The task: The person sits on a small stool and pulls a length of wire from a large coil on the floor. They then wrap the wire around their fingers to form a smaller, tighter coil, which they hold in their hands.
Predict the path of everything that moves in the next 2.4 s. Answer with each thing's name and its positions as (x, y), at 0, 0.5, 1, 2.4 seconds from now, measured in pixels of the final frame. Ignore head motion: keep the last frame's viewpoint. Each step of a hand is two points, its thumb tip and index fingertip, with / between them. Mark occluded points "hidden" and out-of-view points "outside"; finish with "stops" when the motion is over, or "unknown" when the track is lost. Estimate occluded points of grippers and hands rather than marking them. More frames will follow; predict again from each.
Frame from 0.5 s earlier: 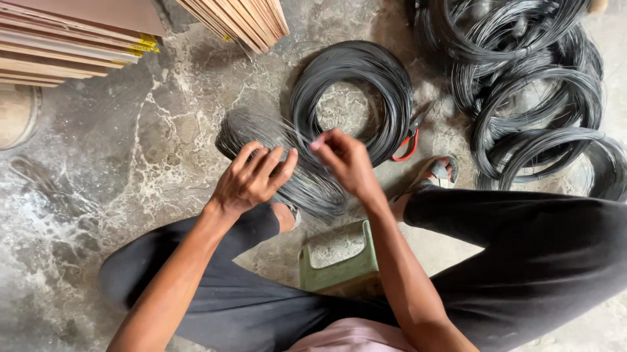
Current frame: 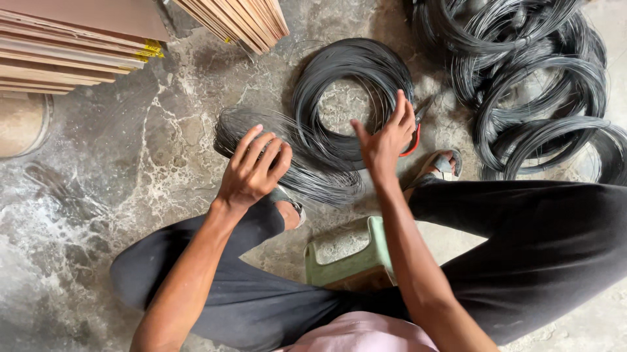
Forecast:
small loose coil of grey wire: (286, 158) (290, 141) (292, 130) (279, 149)
left hand: (284, 148)/(287, 147) (286, 138)/(290, 140) (288, 132)/(293, 134) (285, 143)/(289, 143)
right hand: (352, 121)/(403, 92) (376, 114)/(386, 104) (375, 112)/(379, 111) (357, 120)/(357, 116)

